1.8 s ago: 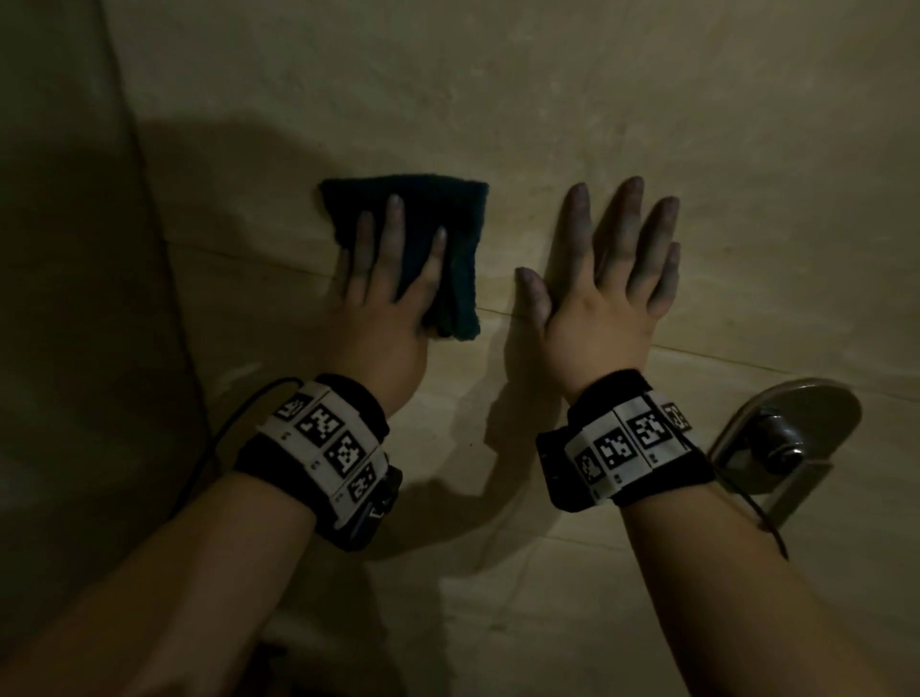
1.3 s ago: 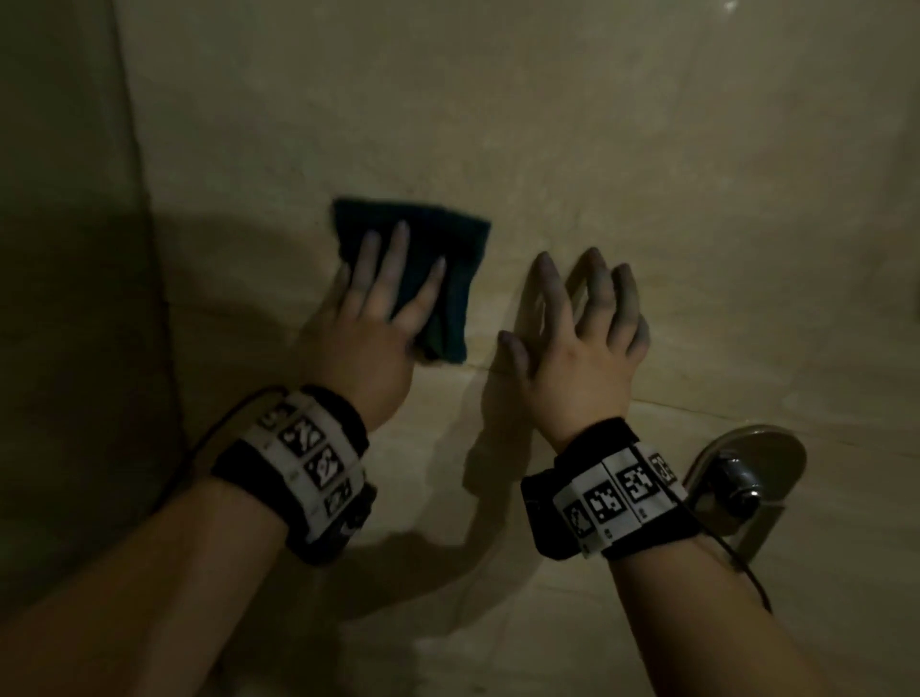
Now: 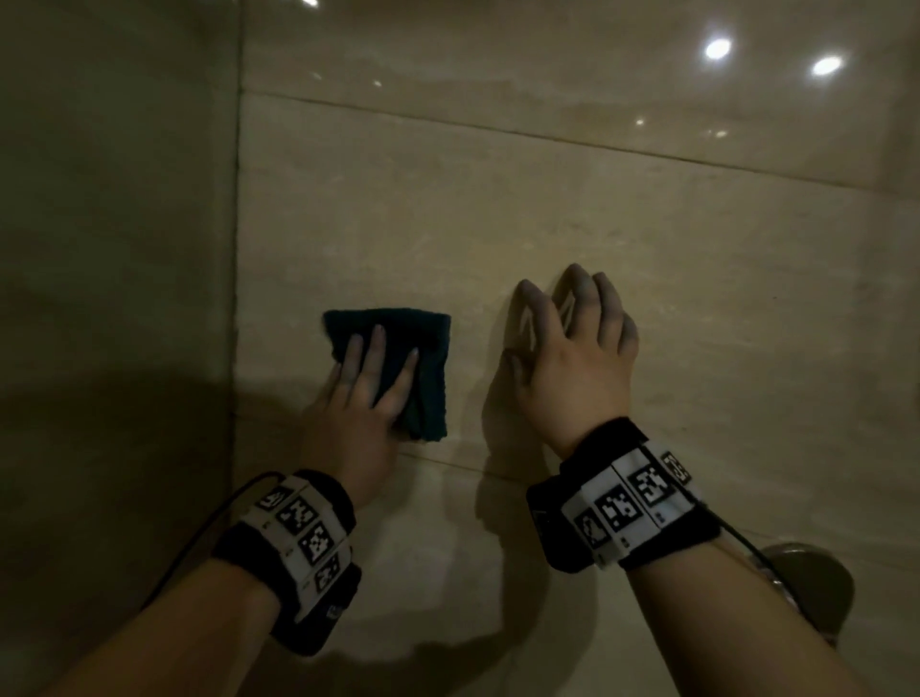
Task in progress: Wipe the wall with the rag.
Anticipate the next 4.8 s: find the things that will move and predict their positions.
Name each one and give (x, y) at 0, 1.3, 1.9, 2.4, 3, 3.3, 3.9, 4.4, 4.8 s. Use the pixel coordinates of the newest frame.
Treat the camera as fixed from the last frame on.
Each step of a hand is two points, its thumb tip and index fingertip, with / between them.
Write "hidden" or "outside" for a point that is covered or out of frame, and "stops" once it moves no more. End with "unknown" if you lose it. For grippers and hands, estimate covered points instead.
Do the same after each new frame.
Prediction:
dark teal rag: (395, 366) (469, 193) (589, 173) (662, 263) (764, 239) (795, 285) (849, 239) (794, 332) (776, 357)
left hand: (387, 430)/(417, 351) (456, 246)/(489, 170) (553, 228)/(615, 155) (623, 314)/(688, 249) (733, 299)/(788, 222) (760, 337)/(818, 268) (802, 297)/(867, 233) (740, 382)/(817, 326) (733, 395)/(781, 357)
right hand: (511, 344)/(528, 273) (529, 283)/(545, 223) (628, 314)/(653, 237) (731, 366)/(743, 292) (793, 401)/(792, 314) (857, 401)/(873, 310) (870, 393)/(891, 307) (870, 400)/(881, 321) (859, 412)/(845, 352)

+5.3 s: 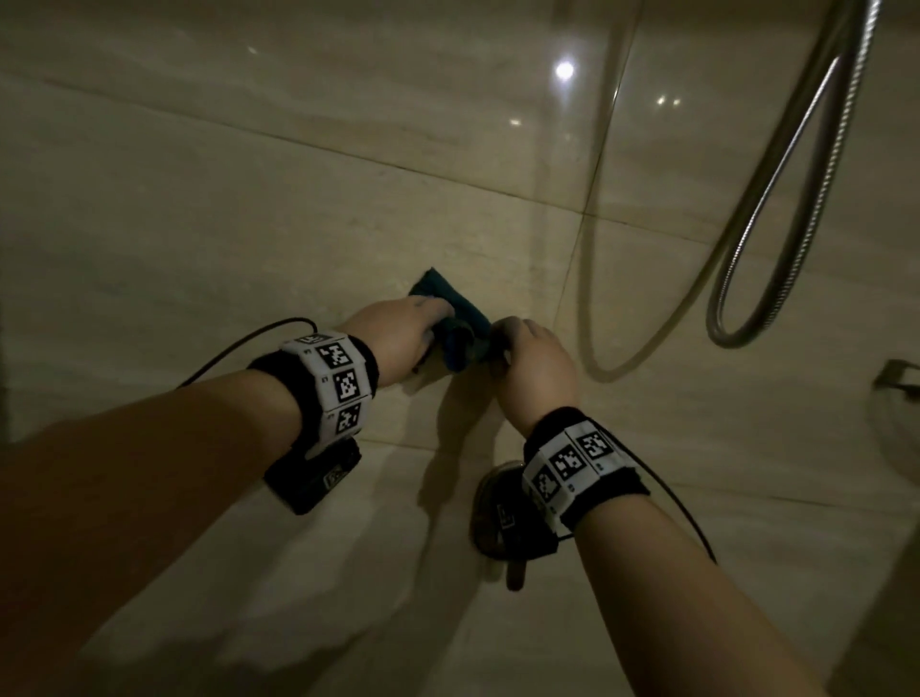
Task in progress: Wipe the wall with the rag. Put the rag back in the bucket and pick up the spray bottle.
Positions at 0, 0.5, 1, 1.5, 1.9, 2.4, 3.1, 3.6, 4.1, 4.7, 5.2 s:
dark teal rag: (457, 325) (551, 407) (919, 665) outside outside outside outside outside outside outside outside
left hand: (428, 326)/(450, 300) (509, 383)/(535, 365) (861, 609)/(844, 584) outside outside outside outside outside outside outside outside
right hand: (498, 355)/(492, 327) (584, 415)/(587, 384) outside outside outside outside outside outside outside outside outside

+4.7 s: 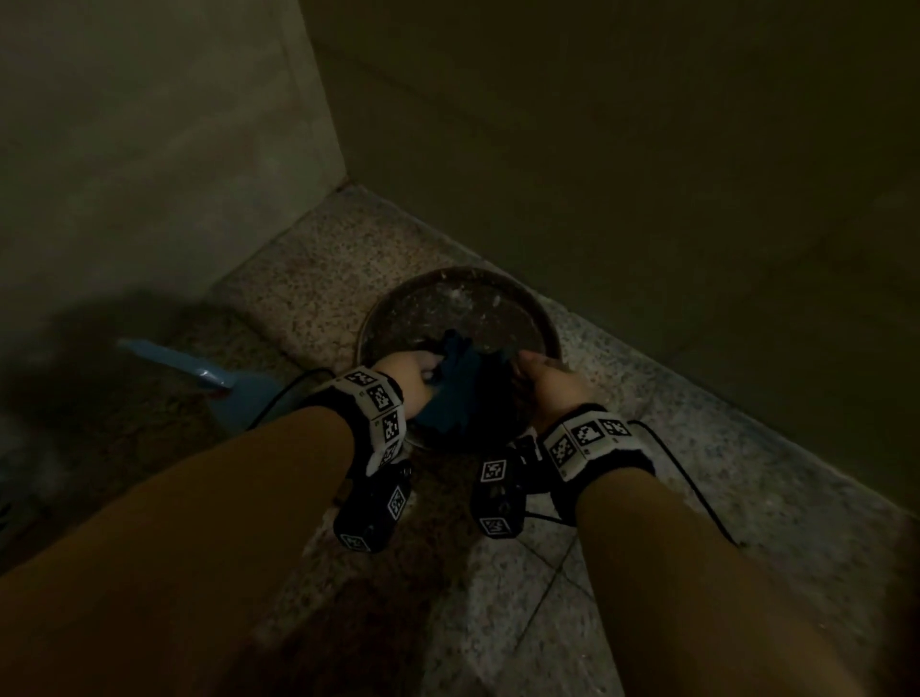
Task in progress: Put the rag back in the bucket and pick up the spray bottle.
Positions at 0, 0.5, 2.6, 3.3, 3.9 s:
dark teal rag: (469, 392) (468, 402) hidden (395, 412) (395, 412)
blue spray bottle: (237, 395) (237, 395) (215, 412) (284, 377) (404, 309)
left hand: (430, 380)/(435, 359) (427, 390)/(437, 369) (103, 407)/(122, 377) (161, 407)/(180, 383) (278, 367)/(285, 340)
right hand: (514, 363)/(509, 356) (513, 378)/(504, 371) (180, 384)/(228, 350) (266, 339)/(296, 331) (413, 272)/(441, 269)

